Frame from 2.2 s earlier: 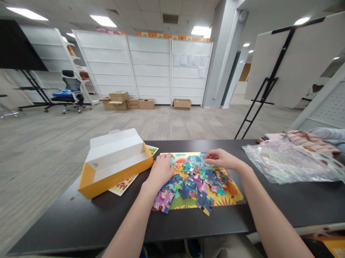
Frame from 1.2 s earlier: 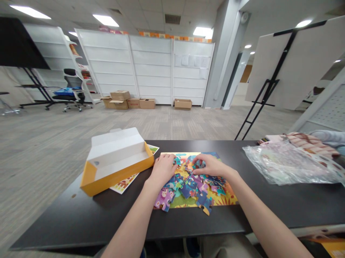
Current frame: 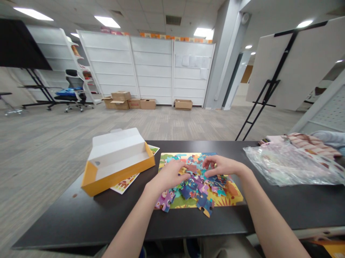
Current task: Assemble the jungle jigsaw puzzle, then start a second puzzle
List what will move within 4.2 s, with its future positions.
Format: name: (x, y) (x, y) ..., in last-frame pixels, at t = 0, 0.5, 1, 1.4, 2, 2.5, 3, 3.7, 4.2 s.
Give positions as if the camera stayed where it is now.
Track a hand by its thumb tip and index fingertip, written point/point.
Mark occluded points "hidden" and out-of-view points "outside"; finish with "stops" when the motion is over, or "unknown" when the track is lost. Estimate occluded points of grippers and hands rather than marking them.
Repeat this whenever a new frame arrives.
teal and blue puzzle pieces: (209, 166) (210, 163) (233, 154) (240, 153) (244, 155) hidden hidden (244, 159) (244, 159)
left hand: (190, 176)/(193, 171) (197, 198)/(195, 178) (196, 197)/(192, 179) (196, 196)/(192, 178) (196, 194)/(191, 180) stops
right hand: (204, 176)/(203, 170) (205, 171)/(204, 167) (230, 157)/(234, 160) (237, 154)/(241, 157) (243, 154)/(248, 150) (230, 165)/(228, 158) (231, 167)/(232, 161) (237, 191)/(234, 190) (223, 179)/(224, 174)

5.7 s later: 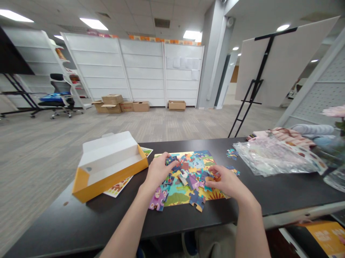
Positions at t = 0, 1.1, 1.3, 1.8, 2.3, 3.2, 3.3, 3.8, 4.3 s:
red-brown and blue puzzle pieces: (174, 163) (171, 162) (171, 162) (171, 162) (171, 162) (164, 160) (164, 160) (166, 163) (144, 158)
left hand: (177, 161)/(172, 161) (173, 160)/(170, 159) (173, 160)/(170, 159) (174, 161)/(170, 160) (174, 161)/(170, 160) (165, 157)/(162, 152) (163, 157)/(161, 152) (163, 161)/(165, 158) (146, 156)/(145, 153)
right hand: (207, 182)/(208, 174) (209, 189)/(209, 180) (212, 183)/(210, 176) (206, 190)/(205, 179) (213, 161)/(216, 164) (205, 178)/(205, 172) (206, 177)/(206, 173) (210, 175)/(208, 174) (210, 175)/(209, 177)

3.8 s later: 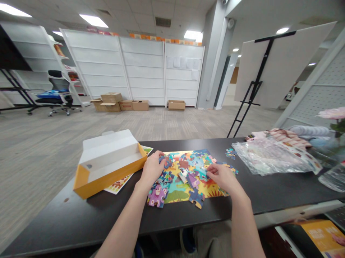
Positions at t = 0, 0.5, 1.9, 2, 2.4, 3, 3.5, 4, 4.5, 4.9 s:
red-brown and blue puzzle pieces: (166, 161) (145, 156) (128, 190) (129, 190) (130, 189) (133, 187) (130, 189) (126, 190) stops
turquoise puzzle piece: (202, 172) (202, 172) (200, 163) (201, 164) (201, 164) (198, 160) (185, 161) (174, 163) (175, 166) (174, 166)
left hand: (163, 159)/(165, 156) (147, 154)/(146, 151) (134, 184)/(132, 182) (134, 185)/(133, 184) (132, 183)/(132, 181) (130, 182)/(131, 181) (158, 202)/(157, 189) (165, 185)/(165, 175) (165, 181)/(167, 171) (162, 177)/(162, 168)
right hand: (209, 173)/(208, 173) (209, 174)/(208, 175) (204, 165)/(206, 166) (205, 165)/(206, 165) (204, 166)/(206, 165) (204, 163)/(205, 163) (191, 161)/(190, 162) (181, 164)/(178, 163) (187, 163)/(186, 166) (194, 165)/(192, 167)

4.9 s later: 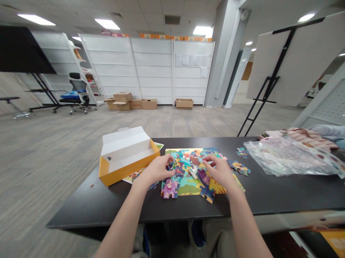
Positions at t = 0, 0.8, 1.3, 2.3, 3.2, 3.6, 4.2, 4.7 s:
yellow and blue puzzle pieces: (240, 168) (240, 168) (240, 168) hidden (237, 176) (235, 167) (239, 166) (242, 165)
left hand: (174, 172)/(173, 163) (177, 160)/(179, 153) (176, 160)/(177, 154) (181, 159)/(183, 151) (234, 199)/(230, 192) (238, 197)/(234, 190) (239, 193)/(234, 188) (238, 193)/(232, 185)
right hand: (204, 161)/(202, 163) (205, 163)/(203, 165) (206, 163)/(205, 166) (231, 161)/(229, 163) (234, 174)/(235, 172) (231, 175)/(230, 170) (238, 167)/(236, 164) (241, 168)/(240, 162)

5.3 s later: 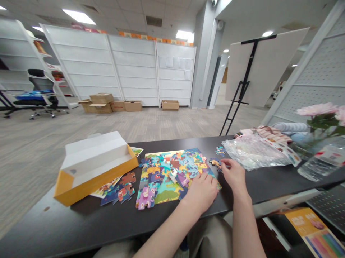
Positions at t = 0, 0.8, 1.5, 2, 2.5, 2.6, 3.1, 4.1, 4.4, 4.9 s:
pink-purple puzzle piece: (146, 198) (146, 198) (146, 198) (146, 198) (149, 190) (149, 188) (152, 182) (153, 178) (172, 168) (173, 162)
light blue leaf-patterned puzzle piece: hidden hidden (134, 175) (125, 182) (125, 200) (127, 199) (131, 194) (134, 204) stops
left hand: (218, 191)/(214, 185) (165, 186)/(166, 178) (149, 172)/(149, 166) (138, 178)/(139, 171) (141, 192)/(143, 182) (144, 191)/(146, 181) (146, 189)/(148, 181) (143, 212)/(147, 199) (143, 211)/(147, 198) (143, 210)/(146, 200)
right hand: (223, 163)/(220, 162) (195, 170)/(193, 164) (152, 173)/(155, 173) (152, 193)/(160, 184) (157, 184)/(159, 183) (156, 186)/(158, 183) (159, 186)/(159, 179) (160, 182)/(157, 178) (175, 169)/(175, 165) (178, 167)/(179, 163)

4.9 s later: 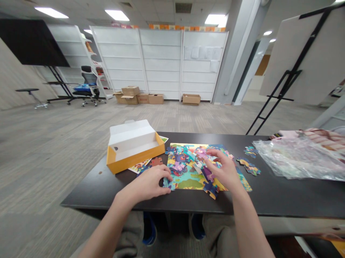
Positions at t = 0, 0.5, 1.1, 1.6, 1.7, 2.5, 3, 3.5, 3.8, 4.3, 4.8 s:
dark blue and orange puzzle piece: (211, 188) (211, 188) (211, 188) (211, 188) (211, 188) (211, 188) (211, 188) (211, 188) (209, 187) (259, 162) (253, 161)
pink-purple puzzle piece: (202, 153) (202, 154) (218, 150) (216, 157) (220, 158) (221, 155) (215, 163) (191, 147) (187, 145) (180, 155) (182, 156)
left hand: (170, 190)/(172, 183) (177, 180)/(177, 173) (183, 168)/(181, 163) (184, 162)/(181, 158) (190, 163)/(188, 159) (206, 170)/(206, 162) (211, 165)/(211, 154) (192, 147)/(187, 143) (189, 144)/(182, 141) (171, 151)/(173, 151) (178, 156)/(178, 153)
right hand: (206, 158)/(206, 155) (205, 158)/(205, 155) (219, 155)/(220, 152) (217, 161)/(218, 156) (220, 161)/(220, 158) (222, 161)/(222, 154) (216, 170)/(211, 160) (213, 192)/(214, 182) (213, 193)/(210, 184) (265, 166)/(265, 163) (254, 160)/(253, 157)

